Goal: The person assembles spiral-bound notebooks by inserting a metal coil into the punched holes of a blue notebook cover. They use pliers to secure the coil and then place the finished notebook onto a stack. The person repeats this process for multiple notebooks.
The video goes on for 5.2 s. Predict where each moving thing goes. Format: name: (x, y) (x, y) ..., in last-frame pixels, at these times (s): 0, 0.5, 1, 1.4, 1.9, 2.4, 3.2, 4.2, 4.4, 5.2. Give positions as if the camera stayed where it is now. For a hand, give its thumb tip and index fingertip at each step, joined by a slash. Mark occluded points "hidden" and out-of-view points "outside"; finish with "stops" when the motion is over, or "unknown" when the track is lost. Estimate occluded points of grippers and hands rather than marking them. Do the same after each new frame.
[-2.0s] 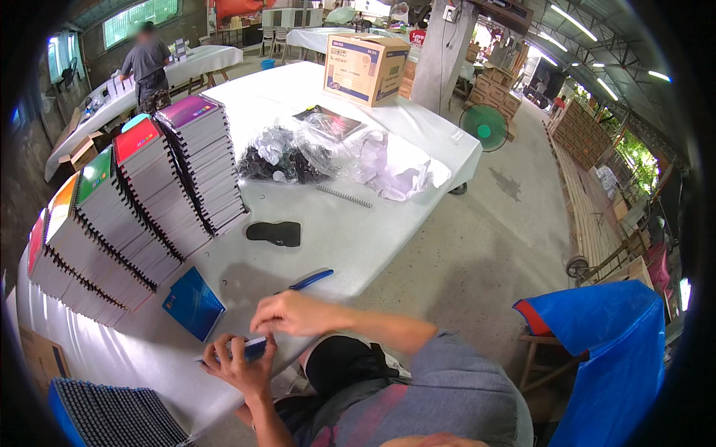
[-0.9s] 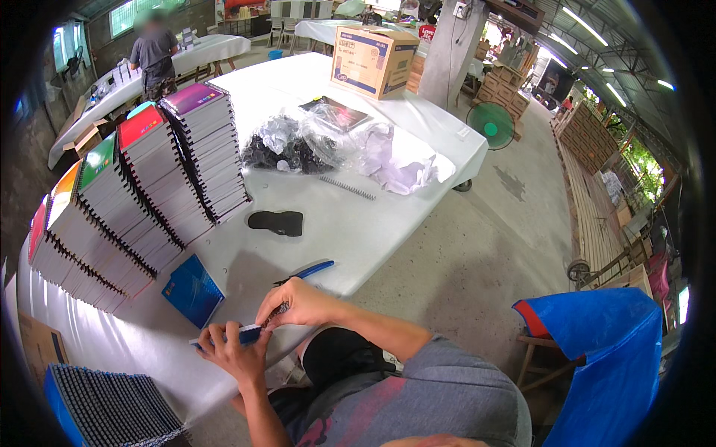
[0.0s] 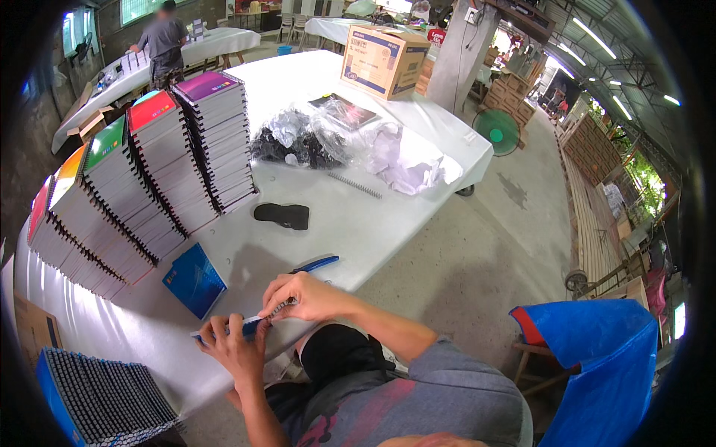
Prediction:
blue notebook: (229, 330) (246, 320) (247, 323) (250, 320) (259, 323) (263, 316) (264, 316) (266, 311) (244, 315) (213, 315)
black spiral coil: (282, 306) (298, 294) (296, 301) (298, 301) (306, 303) (306, 298) (296, 303) (264, 300) (244, 303) (220, 303)
blue-handled pliers: (310, 268) (310, 268) (310, 268) (310, 268) (310, 268) (310, 268) (310, 268) (310, 268) (310, 268) (244, 355)
black rubber pad: (282, 215) (282, 215) (282, 215) (282, 215) (281, 229) (275, 285) (271, 301) (254, 250) (267, 254) (267, 254)
left hand: (264, 323)/(239, 324) (276, 315)/(250, 316) (277, 318)/(247, 314) (276, 323)/(246, 317) (278, 324)/(243, 328) (274, 322)/(240, 325) (274, 320)/(223, 314) (237, 318)/(214, 315) (221, 328)/(185, 325) (218, 342)/(175, 354)
right hand: (275, 323)/(259, 314) (285, 313)/(272, 304) (280, 313)/(270, 306) (292, 312)/(264, 292) (295, 243)/(279, 234) (278, 289)/(265, 293) (262, 291)/(252, 292) (280, 244)/(272, 224) (307, 276)/(302, 243) (251, 363)/(232, 342)

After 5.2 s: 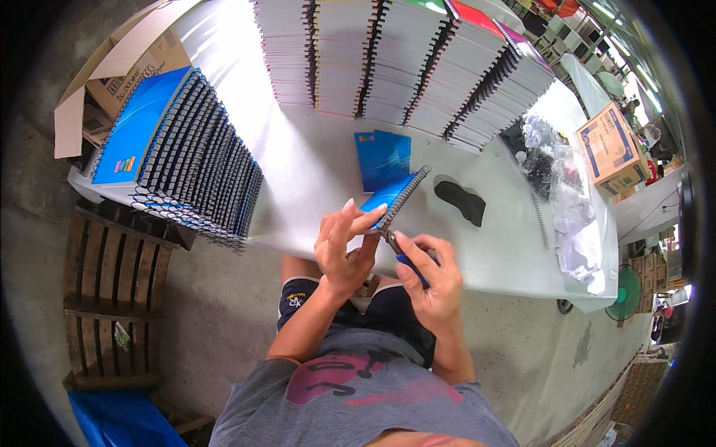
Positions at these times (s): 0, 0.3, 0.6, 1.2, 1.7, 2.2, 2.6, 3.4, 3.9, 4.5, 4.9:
blue notebook: (389, 201) (392, 197) (388, 196) (355, 112) (142, 128) (144, 110) stops
blue notebook: (381, 159) (381, 159) (381, 159) (381, 159) (381, 159) (381, 159) (389, 164) (410, 227) (389, 222) stops
black spiral coil: (403, 199) (409, 197) (395, 175) (325, 62) (254, 81) (161, 125) hidden hidden hidden hidden hidden
black spiral coil: (540, 221) (540, 221) (540, 221) hidden hidden hidden hidden (552, 214) (522, 222) (448, 239) (450, 236)
blue-handled pliers: (405, 258) (397, 272) (456, 239) (483, 249) stops
left hand: (376, 224)/(349, 199) (377, 226)/(357, 207) (342, 200)/(330, 178) (197, 261)/(133, 254) (120, 181)/(93, 159) (107, 208)/(77, 192) (343, 250)/(339, 239) (416, 240)/(397, 221) (395, 230)/(379, 211) (399, 230)/(373, 207) (413, 238)/(388, 211)
right hand: (398, 268)/(400, 238) (413, 267)/(389, 252) (447, 247)/(457, 225) (389, 90)/(375, 60) (100, 112)/(74, 116) (374, 93)/(393, 59) (394, 176)/(431, 127) (532, 214)/(544, 205) (463, 217)/(460, 203) (412, 239)/(409, 220) (426, 243)/(425, 227)

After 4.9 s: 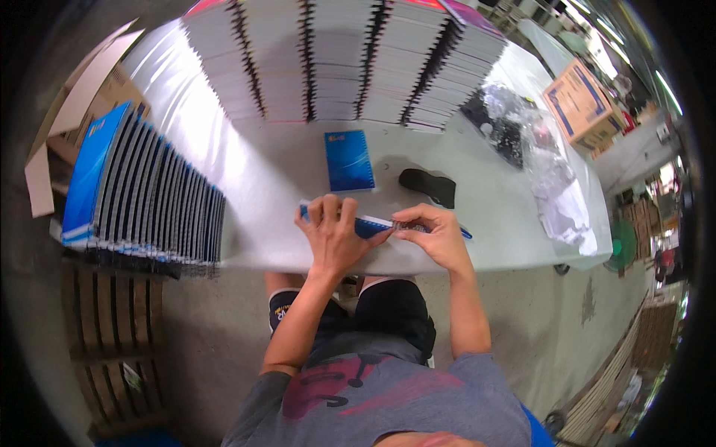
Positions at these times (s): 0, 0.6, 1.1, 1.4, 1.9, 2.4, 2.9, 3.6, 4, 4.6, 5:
blue notebook: (347, 220) (345, 218) (348, 226) (340, 228) (335, 229) (333, 227) (333, 225) (339, 227) (327, 224) (357, 226) (332, 207)
black spiral coil: (412, 227) (410, 226) (394, 235) (407, 250) (397, 258) (397, 256) (390, 249) (356, 231) (333, 227) (362, 217) (337, 198)
blue-handled pliers: (462, 232) (462, 232) (462, 232) (462, 232) (462, 232) (462, 232) (462, 232) (462, 232) (462, 232) (462, 232) (440, 228)
black rubber pad: (428, 186) (428, 186) (428, 186) (424, 179) (388, 241) (388, 235) (385, 227) (360, 198) (325, 214) (436, 172) (440, 184)
left hand: (383, 232)/(351, 210) (385, 231)/(354, 210) (369, 233)/(348, 205) (364, 240)/(338, 218) (363, 240)/(335, 223) (362, 242)/(332, 222) (363, 241)/(324, 214) (351, 233)/(309, 193) (331, 225)/(305, 190) (317, 211)/(306, 202) (310, 223)/(282, 205)
right hand: (396, 236)/(392, 219) (398, 228)/(389, 216) (390, 231)/(386, 226) (420, 205)/(423, 175) (399, 231)/(385, 221) (391, 234)/(374, 219) (382, 228)/(367, 214) (365, 211)/(350, 197) (333, 209)/(327, 198) (439, 184)/(437, 167) (430, 249)/(450, 218)

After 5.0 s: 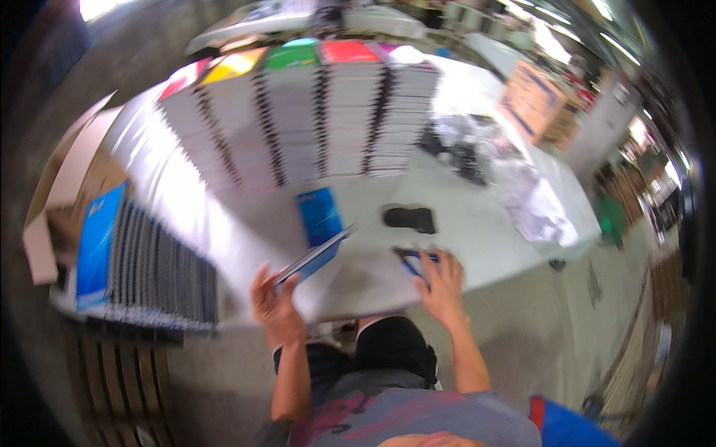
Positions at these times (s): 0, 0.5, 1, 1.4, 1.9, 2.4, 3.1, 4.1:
blue notebook: (311, 261) (303, 264) (294, 252) (296, 262) (317, 274) (96, 189) (93, 247) (90, 247)
black spiral coil: (314, 253) (309, 255) (302, 246) (298, 246) (318, 252) (72, 161) (79, 250) hidden
blue-handled pliers: (414, 261) (374, 281) (317, 305) (342, 294) (411, 260) stops
left hand: (294, 278)/(267, 265) (306, 277)/(292, 271) (302, 282)/(290, 276) (286, 276)/(264, 272) (256, 302)/(235, 284) (87, 332)/(63, 312) (97, 286)/(75, 271) (317, 225)/(296, 224)
right hand: (412, 282)/(426, 250) (373, 288)/(373, 258) (325, 315)/(316, 283) (346, 305)/(340, 274) (355, 271)/(357, 229) (117, 146)/(123, 124) (90, 189)/(106, 160) (332, 207)/(349, 182)

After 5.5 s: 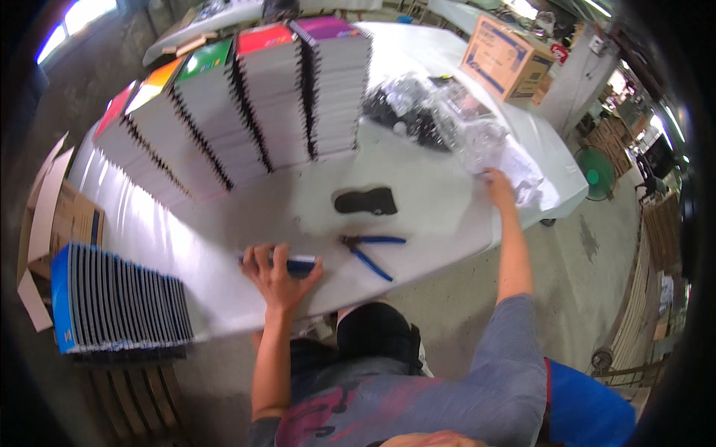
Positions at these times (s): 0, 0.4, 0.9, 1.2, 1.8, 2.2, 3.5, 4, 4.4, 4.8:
blue notebook: (282, 264) (241, 294) (242, 288) (246, 286) (248, 283) (248, 282) (426, 166) (440, 167) (408, 165) (252, 267)
crumpled white wrapping: (524, 179) (539, 162) (395, 207) (413, 208) (438, 197) (457, 204) hidden hidden hidden hidden
clear plastic bag of black coils: (425, 115) (425, 115) (425, 115) (425, 115) (425, 115) (425, 115) (429, 112) (418, 109) (441, 99) (405, 123)
left hand: (314, 261)/(289, 251) (272, 287)/(239, 282) (268, 274)/(244, 275) (271, 273)/(247, 275) (274, 276)/(252, 274) (273, 276)/(250, 274) (451, 167)/(435, 127) (451, 169)/(436, 120) (423, 204)/(422, 144) (271, 265)/(251, 256)
right hand: (486, 182)/(486, 170) (548, 167)/(553, 155) (412, 230)/(425, 196) (401, 225)/(425, 203) (426, 190)/(427, 178) (408, 213)/(425, 198) (456, 126)/(455, 122) (418, 111)/(418, 94) (464, 97)/(461, 84) (438, 114)/(440, 102)

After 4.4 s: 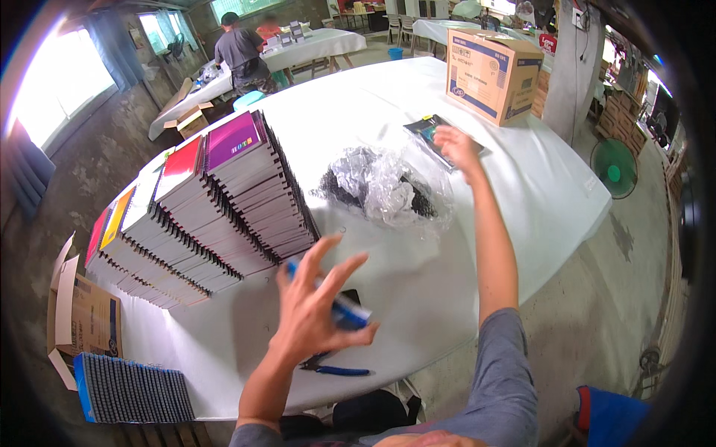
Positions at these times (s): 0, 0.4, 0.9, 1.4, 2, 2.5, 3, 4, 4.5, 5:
blue notebook: (330, 298) (219, 383) (231, 401) (246, 385) stops
black spiral coil: hidden hidden (483, 211) (280, 375) (265, 366) (279, 350) (279, 373) (293, 382) (313, 390) (308, 394)
black rubber pad: (349, 299) (349, 299) (349, 299) (349, 299) (349, 299) (349, 299) (349, 299) (335, 297) (281, 376) (276, 370)
clear plastic bag of black coils: (380, 187) (384, 192) (367, 204) stops
left hand: (371, 324)/(359, 257) (243, 373)/(223, 366) (257, 390)/(236, 389) (274, 382)/(248, 379) (274, 383)/(249, 385) (273, 384)/(248, 386) (274, 382)/(248, 383) (273, 388)/(246, 381) stops
right hand: (444, 144)/(437, 128) (427, 165)/(427, 150) (479, 178)/(468, 170) (277, 380)/(270, 371) (266, 358)/(254, 329) (284, 350)/(270, 334) (282, 380)/(268, 374) (348, 309)/(327, 292) (288, 379)/(270, 376) (281, 378)/(263, 376)

